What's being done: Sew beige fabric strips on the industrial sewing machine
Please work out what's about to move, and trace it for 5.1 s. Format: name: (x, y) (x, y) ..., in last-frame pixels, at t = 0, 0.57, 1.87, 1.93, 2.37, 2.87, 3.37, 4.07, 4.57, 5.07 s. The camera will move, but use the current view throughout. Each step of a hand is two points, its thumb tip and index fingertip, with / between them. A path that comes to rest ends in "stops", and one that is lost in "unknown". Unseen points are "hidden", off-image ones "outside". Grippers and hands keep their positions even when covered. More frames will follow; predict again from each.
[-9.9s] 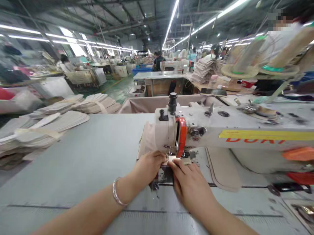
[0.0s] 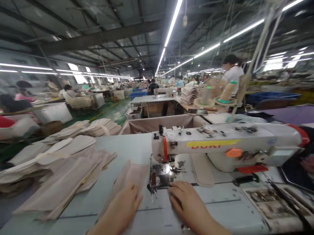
beige zippered fabric panel: (127, 189) (135, 182) (132, 184) (132, 184) (132, 184) (134, 187) (152, 204) (152, 199) stops
rounded beige fabric strip: (204, 170) (205, 169) (167, 201) (167, 201) (167, 202) (167, 201) (173, 204) (171, 200) stops
left hand: (137, 189)/(141, 188) (148, 171)/(151, 163) (160, 180)/(164, 171) (160, 180)/(164, 171) (160, 181)/(163, 170) (146, 163)/(149, 161) (161, 171)/(162, 170) (161, 169)/(162, 171) (160, 168)/(163, 169) (160, 168)/(162, 168)
right hand: (175, 195)/(168, 189) (201, 170)/(207, 161) unknown

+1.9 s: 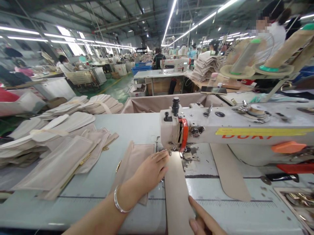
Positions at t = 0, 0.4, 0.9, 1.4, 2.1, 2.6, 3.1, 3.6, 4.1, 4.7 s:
beige zippered fabric panel: (135, 170) (135, 170) (137, 174) (158, 194) (158, 189) (158, 190) (158, 189) (159, 192) (158, 185) (159, 169)
rounded beige fabric strip: (177, 196) (177, 197) (176, 196) (184, 200) (182, 196) (183, 197) (183, 196) (183, 196) (183, 196) (181, 187)
left hand: (167, 168)/(172, 158) (167, 168)/(171, 157) (151, 148)/(154, 146) (169, 158)/(169, 157) (169, 156)/(170, 158) (168, 155)/(170, 155) (168, 155)/(170, 154) (169, 163)/(174, 161) (164, 180)/(177, 171) (176, 208)/(178, 189)

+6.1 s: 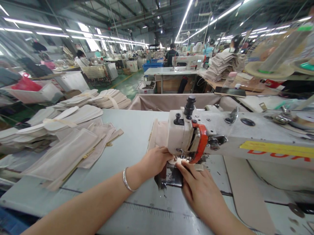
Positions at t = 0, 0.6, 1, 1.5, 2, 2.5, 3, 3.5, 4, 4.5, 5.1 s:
beige zippered fabric panel: (160, 139) (161, 141) (160, 139) (154, 135) (158, 108) hidden hidden hidden hidden hidden hidden
rounded beige fabric strip: (177, 162) (177, 164) (176, 161) (167, 143) hidden hidden hidden hidden hidden hidden hidden
rounded beige fabric strip: (246, 193) (246, 193) (246, 193) (246, 193) (237, 181) (245, 187) (182, 199) (177, 199) (177, 202) (176, 193) (178, 196)
beige zippered fabric panel: (64, 153) (64, 153) (64, 153) (64, 153) (64, 153) (64, 153) (64, 153) (64, 153) (64, 153) (64, 158) (57, 148)
beige zippered fabric panel: (100, 145) (100, 145) (100, 145) (100, 145) (100, 145) (100, 145) (100, 145) (100, 145) (100, 145) (100, 145) (113, 146)
left hand: (170, 159)/(175, 161) (169, 159)/(176, 162) (170, 158)/(175, 160) (163, 154)/(162, 154) (163, 158)/(167, 154) (162, 156)/(166, 153) (172, 172)/(175, 170) (172, 173)/(176, 162) (155, 160)/(164, 157) (96, 140)/(99, 139) (99, 144)/(95, 147)
right hand: (187, 181)/(178, 164) (188, 181)/(177, 166) (187, 180)/(178, 164) (186, 180)/(178, 166) (232, 185)/(248, 170) (241, 184)/(259, 174) (197, 215)/(191, 192) (189, 198)/(184, 179) (188, 190)/(182, 184) (184, 187)/(182, 179) (184, 187)/(181, 179)

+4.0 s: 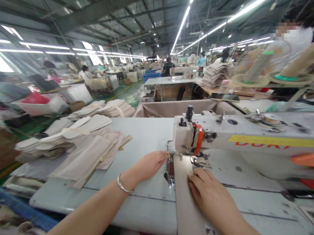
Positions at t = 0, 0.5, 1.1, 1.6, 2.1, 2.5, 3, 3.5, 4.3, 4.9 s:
rounded beige fabric strip: (186, 195) (185, 188) (186, 189) (187, 192) (195, 205) (196, 202) (195, 205) (196, 203) stops
beige zippered fabric panel: (82, 159) (87, 160) (85, 150) (133, 169) (170, 195) (171, 191) (172, 195) (174, 196) (174, 194) (171, 183)
beige zippered fabric panel: (112, 148) (112, 148) (126, 149) (110, 149) stops
left hand: (164, 160)/(171, 157) (111, 144)/(112, 144) (115, 147)/(111, 151) (153, 145)/(152, 147) (179, 162)/(180, 164) (179, 159)/(180, 162) (178, 157)/(178, 160) (181, 167)/(185, 164) (181, 165)/(184, 164) (186, 219)/(191, 217)
right hand: (195, 184)/(189, 180) (191, 182)/(189, 177) (191, 182)/(188, 176) (192, 175)/(182, 165) (191, 174)/(183, 162) (191, 175)/(183, 161) (190, 175)/(183, 165) stops

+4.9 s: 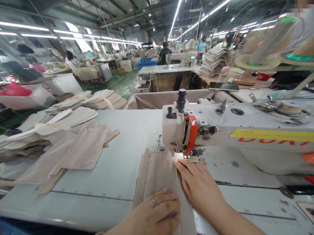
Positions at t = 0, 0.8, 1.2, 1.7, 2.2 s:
rounded beige fabric strip: (186, 206) (180, 185) (179, 172) (176, 159) (176, 157)
beige zippered fabric panel: (157, 186) (157, 166) (157, 151) (155, 139) (155, 137)
left hand: (174, 226)/(181, 222) (167, 196)/(182, 195) (170, 174)/(179, 176) (169, 159)/(175, 161) (167, 157)/(174, 159)

